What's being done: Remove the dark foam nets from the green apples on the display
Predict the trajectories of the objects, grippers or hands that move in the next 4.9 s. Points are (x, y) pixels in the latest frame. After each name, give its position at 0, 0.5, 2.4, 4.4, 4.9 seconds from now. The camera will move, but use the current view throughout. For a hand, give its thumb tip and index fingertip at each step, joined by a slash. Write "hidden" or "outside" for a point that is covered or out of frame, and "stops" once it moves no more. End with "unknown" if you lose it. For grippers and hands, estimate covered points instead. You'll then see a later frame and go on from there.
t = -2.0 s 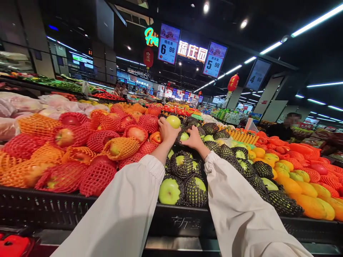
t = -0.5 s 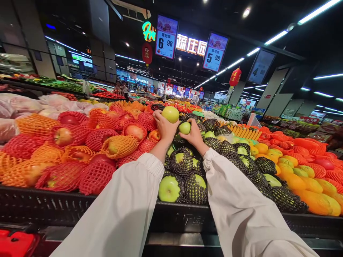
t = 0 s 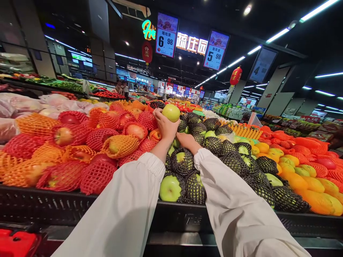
yellow-green apple: (171, 114) (172, 113) (186, 120) (201, 136) (200, 135)
black foam net: hidden hidden (204, 131) (201, 137) (201, 139)
left hand: (177, 118)/(164, 110) (178, 118)/(165, 110) (188, 114)/(191, 122) (200, 125)/(204, 128) (204, 128)/(205, 128)
right hand: (181, 142)/(176, 135) (174, 138)/(172, 133) (207, 132)/(204, 121) (208, 133)/(201, 122) (204, 137)/(199, 128)

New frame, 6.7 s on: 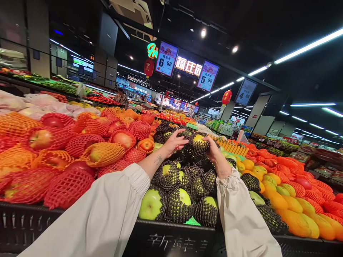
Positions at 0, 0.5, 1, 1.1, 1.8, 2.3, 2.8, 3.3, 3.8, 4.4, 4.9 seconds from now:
yellow-green apple: (200, 143) (201, 142) (202, 141) (202, 140) (201, 143) (195, 149) (188, 140) (207, 137) (209, 146) (208, 146) hidden
black foam net: (199, 146) (199, 145) (200, 144) (201, 143) (199, 143) (195, 151) (188, 141) (205, 137) (209, 146) (207, 146) hidden
left hand: (190, 143)/(187, 132) (192, 147)/(184, 145) (193, 145)/(187, 144) (195, 151)/(189, 150) (190, 146)/(187, 145) (192, 162)/(195, 139) (192, 151)/(183, 134) (177, 135)/(171, 129) (164, 159)/(165, 152) (162, 141)/(161, 136) (186, 142)/(192, 142)
right hand: (202, 137)/(195, 139) (204, 138)/(200, 137) (206, 136)/(202, 137) (208, 135)/(203, 136) (203, 138)/(199, 138) (196, 144)/(195, 142) (196, 140)/(194, 133) (199, 138)/(211, 132) (201, 148)/(213, 145) (200, 148)/(215, 143) (194, 143)/(197, 132)

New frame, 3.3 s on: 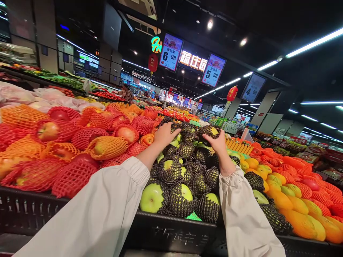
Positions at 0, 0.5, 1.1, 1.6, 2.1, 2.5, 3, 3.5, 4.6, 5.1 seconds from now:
yellow-green apple: (211, 133) (213, 143) (211, 143) hidden hidden hidden hidden hidden hidden hidden
black foam net: (209, 134) (212, 143) (211, 143) hidden hidden hidden hidden hidden hidden hidden
green apple: hidden hidden hidden hidden hidden hidden (164, 145) (174, 128) (189, 135) (194, 146)
black foam net: hidden hidden hidden hidden (203, 135) (204, 135) (203, 139) (193, 147) (193, 147) (195, 145)
left hand: (180, 131)/(174, 125) (167, 155)/(167, 148) (165, 137)/(164, 132) (189, 138)/(195, 138) (164, 155)/(166, 148) (164, 155)/(164, 144) (169, 149)/(166, 141) (173, 120)/(172, 128) (185, 125)/(191, 137) (194, 133)/(190, 145)
right hand: (202, 135)/(215, 129) (205, 145)/(216, 142) (203, 145)/(218, 140) (197, 139)/(201, 128) (199, 137)/(204, 131) (204, 133)/(209, 136) (206, 137)/(211, 137) (196, 143)/(196, 140) (197, 141)/(195, 140) (200, 137)/(199, 135)

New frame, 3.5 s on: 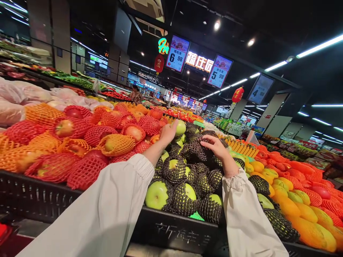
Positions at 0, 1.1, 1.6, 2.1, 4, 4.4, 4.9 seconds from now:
green apple: (179, 128) (194, 136) (198, 147) (198, 144) (196, 137) (190, 130) (190, 130)
black foam net: (197, 148) (197, 147) (199, 146) (196, 145) (195, 141) (189, 131) (190, 131)
left hand: (178, 120)/(177, 128) (190, 125)/(196, 138) (199, 133)/(195, 145) (196, 129)/(203, 138) (197, 146)/(193, 127) (191, 140)/(188, 122) (182, 142)/(184, 130)
right hand: (200, 144)/(201, 141) (202, 142)/(200, 141) (205, 138)/(204, 136) (207, 137)/(200, 135) unknown

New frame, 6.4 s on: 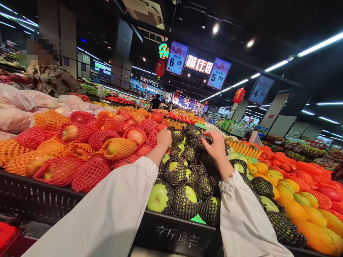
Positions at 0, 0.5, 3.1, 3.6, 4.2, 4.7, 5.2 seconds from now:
black foam net: hidden (199, 134) (201, 146) (197, 142) (194, 139) (194, 142) (194, 145)
left hand: (169, 137)/(169, 135) (195, 141)/(199, 141) unknown
right hand: (202, 138)/(203, 137) (199, 142)/(200, 135) (207, 134)/(207, 138) (213, 132)/(203, 134) (201, 144)/(199, 135) (194, 154)/(198, 129) (193, 152)/(198, 132)

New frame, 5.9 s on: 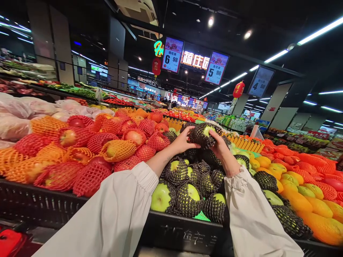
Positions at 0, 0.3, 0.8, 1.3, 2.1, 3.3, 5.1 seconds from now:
green apple: (204, 135) (201, 137) (193, 132) (192, 130) (219, 127) (226, 128) hidden
black foam net: (203, 136) (201, 139) (194, 134) (193, 131) (216, 128) (224, 128) hidden
green apple: hidden hidden hidden hidden hidden (180, 140) (157, 117)
left hand: (202, 147)/(197, 127) (201, 151)/(199, 125) (198, 146)/(188, 127) (196, 143)/(185, 124) (166, 129)/(164, 126) (181, 151)/(181, 139) (157, 109)/(155, 113)
right hand: (207, 131)/(203, 131) (205, 129)/(201, 133) (203, 135)/(203, 135) (199, 138)/(206, 124) (210, 130)/(225, 124) (218, 129)/(234, 126) (168, 146)/(180, 136)

